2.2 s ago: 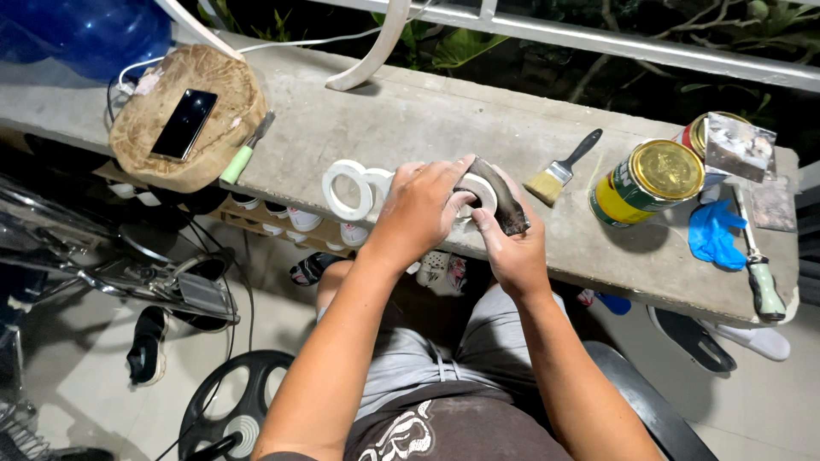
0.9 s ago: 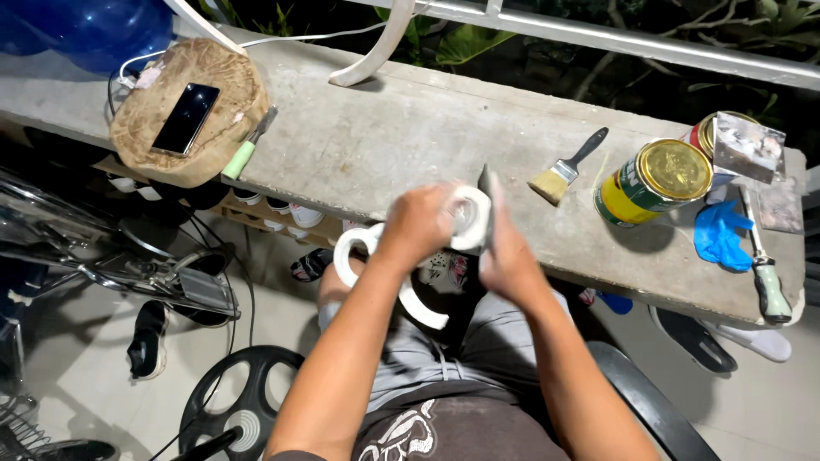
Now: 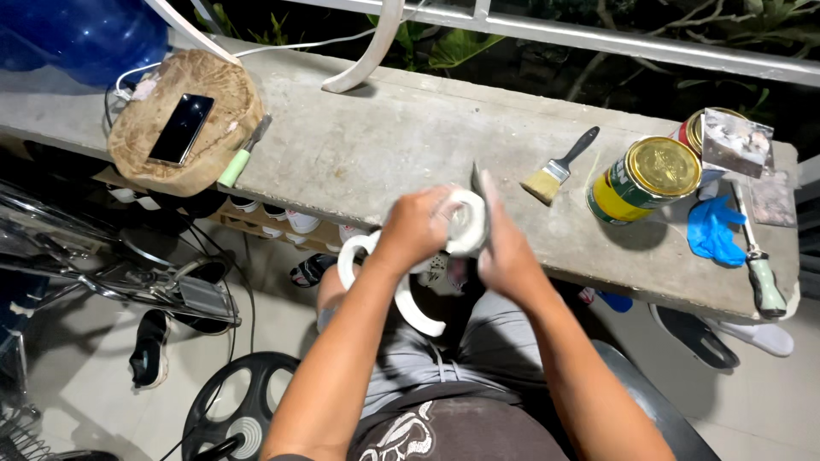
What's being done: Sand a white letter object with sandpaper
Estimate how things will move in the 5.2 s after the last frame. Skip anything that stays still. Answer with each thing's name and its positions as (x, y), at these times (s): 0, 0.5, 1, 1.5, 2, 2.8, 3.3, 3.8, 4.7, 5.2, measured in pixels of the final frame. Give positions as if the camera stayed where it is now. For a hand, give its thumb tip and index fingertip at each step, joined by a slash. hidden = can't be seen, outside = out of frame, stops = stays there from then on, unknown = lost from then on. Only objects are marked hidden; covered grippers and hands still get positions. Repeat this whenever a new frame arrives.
white looped letter cutout: (409, 248) (399, 242) (407, 247) (406, 257) (391, 247) (390, 249) (410, 263) (434, 277) (435, 277) (426, 269)
dark gray sandpaper piece: (478, 195) (468, 219) (478, 194) (474, 202) (462, 219) (464, 226) (467, 200) (470, 198) (466, 195) (448, 211)
left hand: (454, 200)/(457, 195) (438, 184)/(437, 183) (457, 196)/(458, 185) (456, 208)/(459, 200) (436, 194)/(438, 187) (439, 208)/(443, 202) (446, 204)/(448, 201) (443, 211)/(449, 210) (443, 207)/(448, 208) (427, 195)/(436, 200)
right hand: (493, 249)/(486, 173) (483, 263)/(476, 183) (495, 239)/(489, 162) (490, 244)/(482, 174) (483, 261)/(462, 190) (489, 259)/(458, 193) (481, 238)/(473, 168) (494, 241)/(477, 169) (489, 231)/(471, 168) (484, 240)/(453, 186)

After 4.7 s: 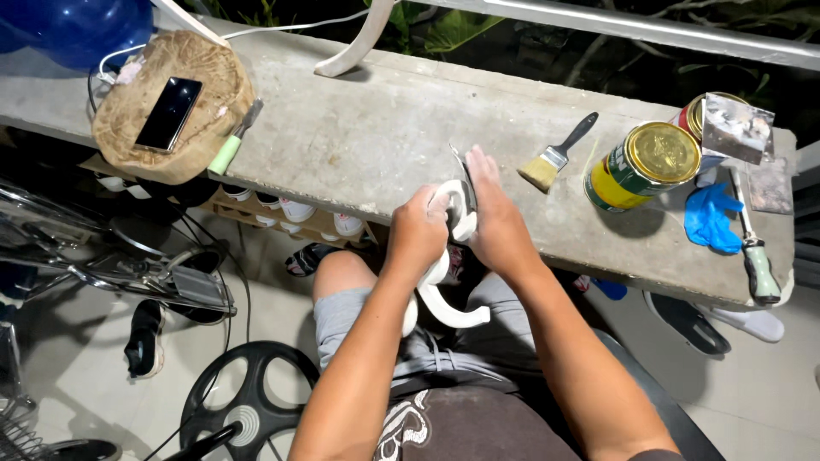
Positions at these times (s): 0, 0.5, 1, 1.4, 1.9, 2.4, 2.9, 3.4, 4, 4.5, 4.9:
white looped letter cutout: (433, 265) (424, 257) (423, 252) (432, 259) (433, 258) (437, 263) (424, 256) (435, 262) (433, 256) (439, 263) (425, 264)
dark gray sandpaper piece: (465, 182) (447, 198) (443, 213) (448, 204) (446, 209) (452, 195) (438, 213) (451, 196) (450, 196) (452, 181) (456, 198)
left hand: (442, 195)/(446, 195) (425, 182)/(434, 187) (414, 181)/(421, 165) (421, 192)/(431, 176) (416, 194)/(431, 171) (429, 189)/(435, 174) (413, 178)/(422, 166) (429, 189)/(435, 175) (433, 190)/(441, 172) (439, 189)/(442, 177) (427, 191)/(441, 177)
right hand: (488, 218)/(470, 153) (483, 227)/(452, 172) (462, 248)/(441, 182) (470, 231)/(448, 166) (470, 241)/(445, 173) (460, 212)/(453, 157) (438, 249)/(438, 184) (441, 220)/(452, 157) (455, 217)/(451, 160) (454, 210)/(454, 155) (465, 206)/(457, 147)

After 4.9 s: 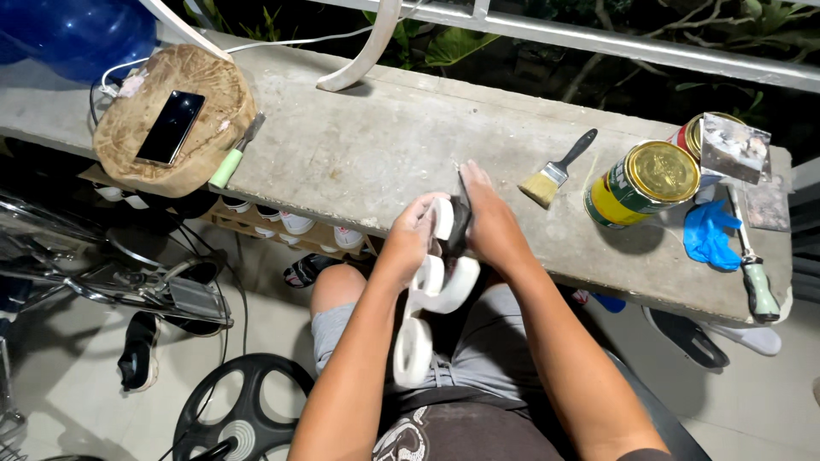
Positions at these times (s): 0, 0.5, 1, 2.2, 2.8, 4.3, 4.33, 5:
white looped letter cutout: (428, 280) (414, 290) (398, 277) (401, 241) (396, 227) (411, 229) (410, 230) (434, 207)
dark gray sandpaper piece: (460, 215) (437, 229) (442, 213) (486, 236) (484, 236) (531, 230) (533, 230) (539, 223)
left hand: (431, 208)/(445, 194) (428, 215)/(439, 205) (447, 253)/(428, 256) (351, 181)/(342, 162) (346, 191)/(333, 162) (400, 174)/(394, 165) (408, 172)/(402, 163) (484, 185)/(487, 173)
right hand: (469, 223)/(462, 165) (462, 251)/(424, 220) (447, 228)/(435, 191) (484, 244)/(481, 225) (484, 241)/(489, 231) (530, 237)/(538, 230) (532, 235)/(539, 228) (544, 224)/(545, 223)

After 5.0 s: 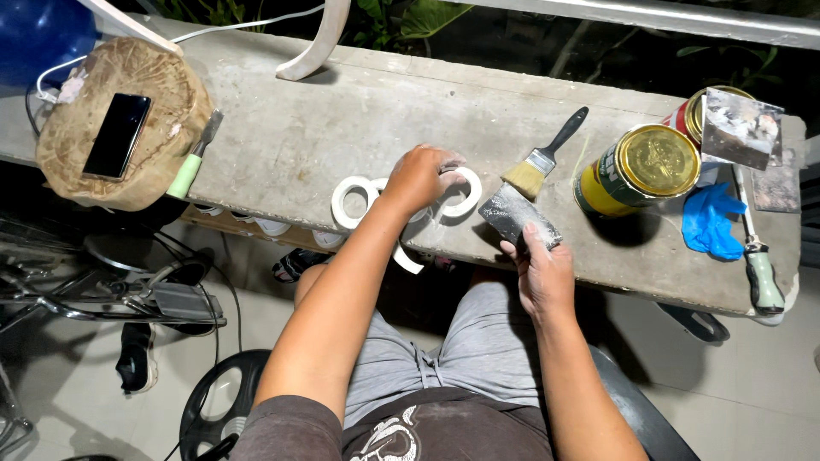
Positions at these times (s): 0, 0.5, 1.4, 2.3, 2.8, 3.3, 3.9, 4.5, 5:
white looped letter cutout: (407, 205) (404, 201) (406, 195) (400, 184) stops
dark gray sandpaper piece: (519, 219) (500, 195) (445, 206) (496, 203) (446, 223) (448, 226) (434, 196) (431, 203) (417, 182)
left hand: (460, 178)/(463, 164) (420, 230)/(404, 180) (418, 222)/(419, 171) (423, 198)/(417, 164) (417, 192)/(420, 164) (414, 191)/(420, 165) (413, 191)/(420, 164) (398, 186)/(421, 165) (396, 182)/(414, 152)
right hand: (524, 220)/(525, 218) (504, 204)/(504, 195) (454, 235)/(459, 215) (502, 191)/(484, 188) (454, 242)/(442, 231) (460, 239)/(448, 233) (442, 211)/(430, 205) (447, 212)/(433, 211) (428, 192)/(419, 190)

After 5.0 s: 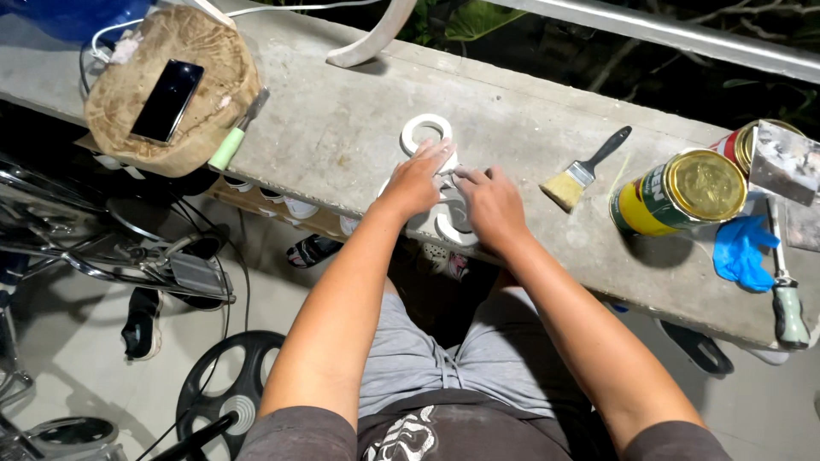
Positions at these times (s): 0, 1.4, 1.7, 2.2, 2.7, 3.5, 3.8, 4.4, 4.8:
dark gray sandpaper piece: (457, 181) (459, 165) (461, 166) (463, 181) (457, 183) (463, 179) (463, 189) (472, 202) (480, 206)
left hand: (436, 178)/(457, 151) (431, 178)/(449, 141) (434, 178)/(453, 140) (434, 180)/(451, 141) (431, 177)/(450, 138) (430, 200)/(447, 138) (437, 210)/(446, 141) stops
right hand: (467, 191)/(458, 189) (465, 175)/(460, 178) (468, 171)/(463, 174) (475, 187)/(464, 190) (470, 183)/(459, 188) (473, 182)/(461, 184) (474, 196)/(465, 200) (481, 209)/(475, 211) (493, 213)/(482, 216)

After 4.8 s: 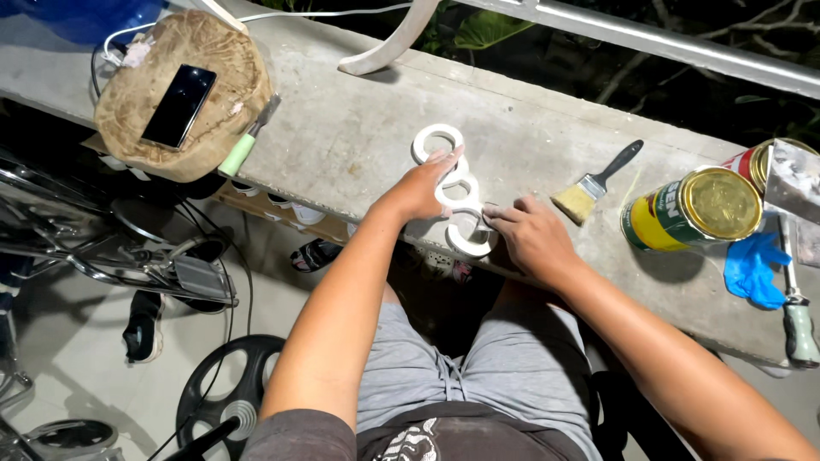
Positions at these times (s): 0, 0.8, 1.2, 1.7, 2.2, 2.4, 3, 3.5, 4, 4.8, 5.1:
dark gray sandpaper piece: (489, 218) (480, 212) (470, 201) (484, 214) (476, 210) (469, 207) (451, 200) (442, 194) (449, 201) (441, 186) (455, 185)
left hand: (447, 220)/(457, 147) (447, 222)/(458, 149) (444, 222)/(454, 150) (445, 221)/(455, 150) (446, 222)/(457, 150) (444, 219)/(457, 150) (417, 199)/(415, 179) (420, 191)/(419, 179) (418, 196)/(421, 180) stops
right hand: (502, 225)/(491, 228) (489, 224)/(480, 222) (478, 213)/(471, 215) (497, 221)/(487, 223) (486, 218)/(473, 218) (487, 215)/(470, 213) (460, 213)/(449, 213) (450, 203)/(447, 207) (453, 214)/(449, 218) (446, 186)/(440, 188) (456, 190)/(450, 192)

